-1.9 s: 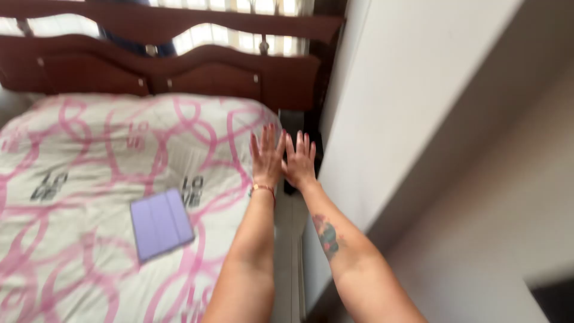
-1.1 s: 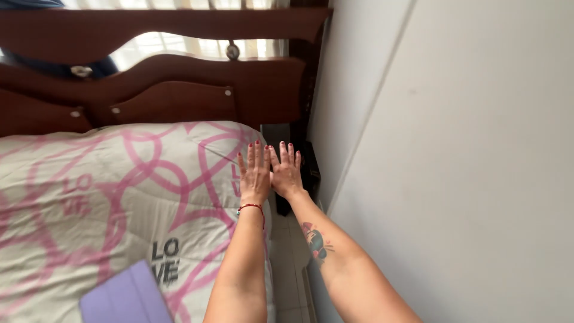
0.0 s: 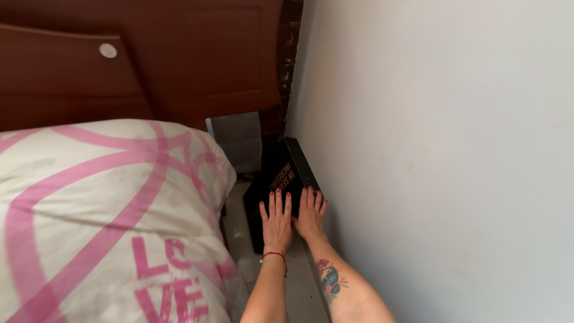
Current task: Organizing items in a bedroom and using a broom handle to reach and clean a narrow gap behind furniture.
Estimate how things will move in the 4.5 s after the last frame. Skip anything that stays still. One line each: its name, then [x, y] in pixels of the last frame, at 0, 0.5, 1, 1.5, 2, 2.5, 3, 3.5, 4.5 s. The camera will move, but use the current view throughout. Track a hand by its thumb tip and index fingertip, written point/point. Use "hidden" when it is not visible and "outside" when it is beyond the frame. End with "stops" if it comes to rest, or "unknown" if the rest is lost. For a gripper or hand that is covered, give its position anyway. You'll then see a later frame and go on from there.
black ASUS laptop box: [282, 184] [282, 184] [284, 191] [276, 194] [239, 239] hidden hidden hidden hidden
left hand: [287, 215]/[286, 191] [288, 239]/[279, 206] [301, 256]/[284, 215] [310, 295]/[277, 226] outside unknown
right hand: [291, 214]/[305, 185] [299, 214]/[312, 196] [292, 215]/[311, 196] [286, 228]/[314, 193] outside/[386, 163] unknown

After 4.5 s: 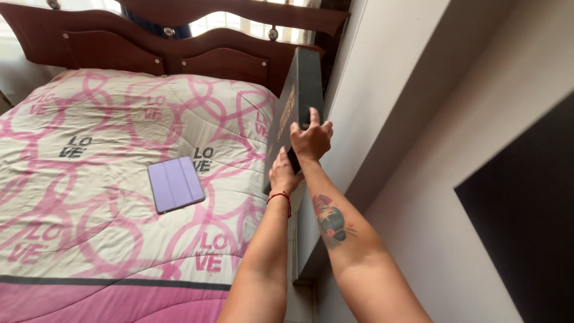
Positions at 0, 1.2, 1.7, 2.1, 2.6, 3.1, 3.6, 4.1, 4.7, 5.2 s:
black ASUS laptop box: [294, 115] [220, 193] [186, 230] [177, 262] [108, 319] outside outside outside outside outside
left hand: [302, 169]/[282, 145] [225, 231]/[227, 228] [189, 286]/[199, 267] [174, 314]/[188, 298] outside outside outside outside outside outside
right hand: [295, 126]/[312, 109] [304, 242]/[317, 230] [308, 288]/[306, 272] [301, 319]/[299, 301] outside outside outside outside outside outside

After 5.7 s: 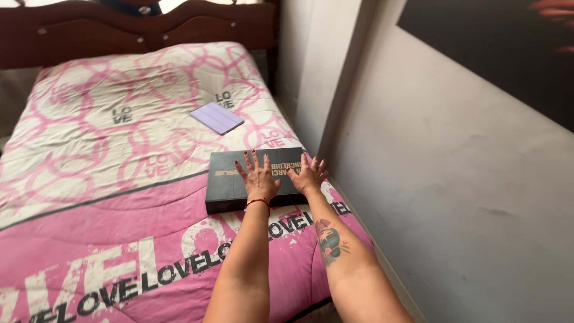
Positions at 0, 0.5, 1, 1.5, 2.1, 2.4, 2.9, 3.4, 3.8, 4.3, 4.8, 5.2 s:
left hand: [279, 183]/[264, 154] [301, 227]/[290, 188] [355, 283]/[354, 235] outside unknown
right hand: [286, 171]/[305, 153] [309, 218]/[337, 202] [359, 270]/[402, 262] outside unknown

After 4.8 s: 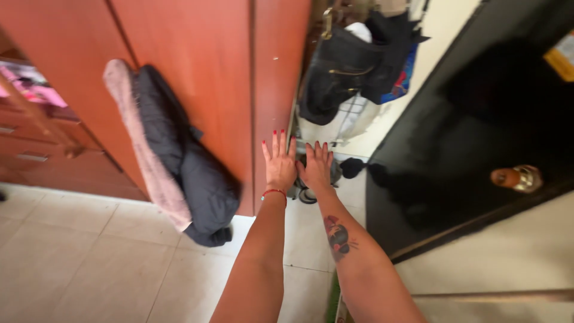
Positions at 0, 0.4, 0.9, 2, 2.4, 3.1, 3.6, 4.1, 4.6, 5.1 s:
wooden-handled broom with green bristles: [448, 297] [448, 297] [448, 297] [563, 204] [532, 189] [408, 157] [245, 167] [128, 183] [61, 204] outside
left hand: [294, 163]/[292, 138] [344, 170]/[347, 148] [464, 193]/[477, 172] [480, 205]/[498, 180] [477, 206]/[491, 180] [391, 162]/[388, 158] [247, 174]/[244, 171] [134, 193]/[128, 191] [64, 214]/[56, 215] outside
right hand: [298, 163]/[308, 145] [348, 172]/[362, 154] [469, 195]/[492, 187] [493, 209]/[526, 200] [496, 189]/[511, 194] [391, 156]/[401, 150] [242, 166]/[243, 155] [118, 186]/[114, 173] [49, 210]/[46, 198] outside

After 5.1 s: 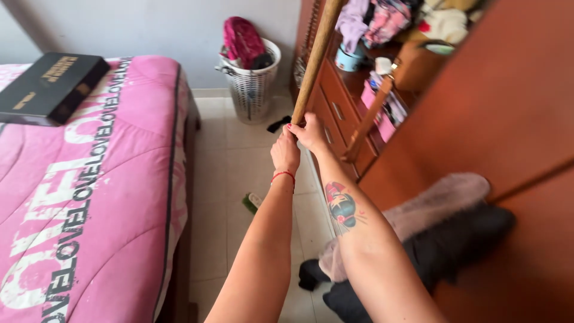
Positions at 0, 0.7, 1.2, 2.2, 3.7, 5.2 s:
wooden-handled broom with green bristles: [294, 127] [250, 62] [230, 30] outside outside outside
left hand: [295, 136]/[291, 130] [250, 71]/[246, 68] [230, 41]/[227, 37] outside outside outside
right hand: [289, 125]/[295, 118] [244, 61]/[249, 55] [225, 26]/[228, 21] outside outside outside

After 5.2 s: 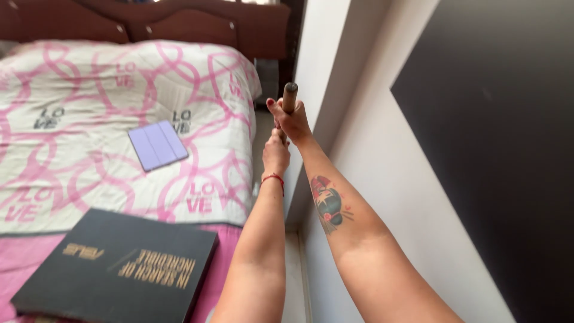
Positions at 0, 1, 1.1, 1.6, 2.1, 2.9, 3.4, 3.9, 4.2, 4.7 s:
wooden-handled broom with green bristles: [283, 133] [269, 88] [269, 86] [264, 62] [257, 49] [274, 69] [272, 58] [275, 68] [276, 75] [273, 47]
left hand: [287, 142]/[279, 132] [276, 100]/[269, 94] [275, 98]/[268, 92] [270, 72]/[262, 65] [263, 59]/[260, 53] [283, 76]/[282, 69] [286, 63]/[282, 60] [282, 75]/[283, 70] [282, 87]/[284, 77] [281, 54]/[278, 57]
right hand: [268, 100]/[278, 117] [258, 51]/[265, 62] [257, 49]/[264, 59] [253, 22]/[259, 32] [252, 15]/[258, 29] [271, 44]/[274, 55] [272, 27]/[278, 35] [269, 51]/[273, 58] [275, 66]/[278, 70] [269, 21]/[273, 33]

